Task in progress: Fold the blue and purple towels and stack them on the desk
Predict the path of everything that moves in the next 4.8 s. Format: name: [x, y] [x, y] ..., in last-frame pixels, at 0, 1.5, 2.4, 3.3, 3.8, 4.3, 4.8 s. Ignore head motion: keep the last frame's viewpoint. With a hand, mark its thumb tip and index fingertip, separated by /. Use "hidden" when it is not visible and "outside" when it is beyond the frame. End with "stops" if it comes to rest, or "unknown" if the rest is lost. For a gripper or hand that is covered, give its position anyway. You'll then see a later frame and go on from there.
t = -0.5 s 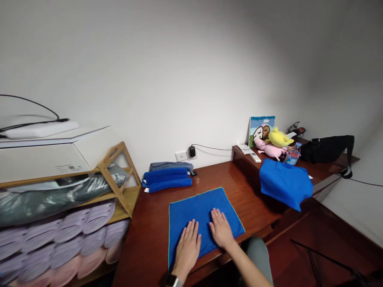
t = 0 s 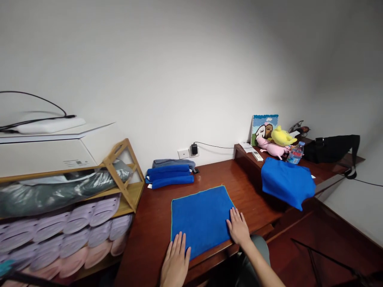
left hand: [188, 248]/[186, 232] [186, 208]/[183, 199] [185, 205]/[182, 197] [187, 235]/[186, 222] [191, 221]/[188, 210] [197, 207]/[196, 199] [185, 208]/[180, 200]
right hand: [227, 219]/[229, 209] [221, 195]/[224, 188] [218, 193]/[220, 186] [223, 217]/[225, 207] [218, 205]/[221, 197] [201, 202]/[201, 194] [219, 193]/[220, 186]

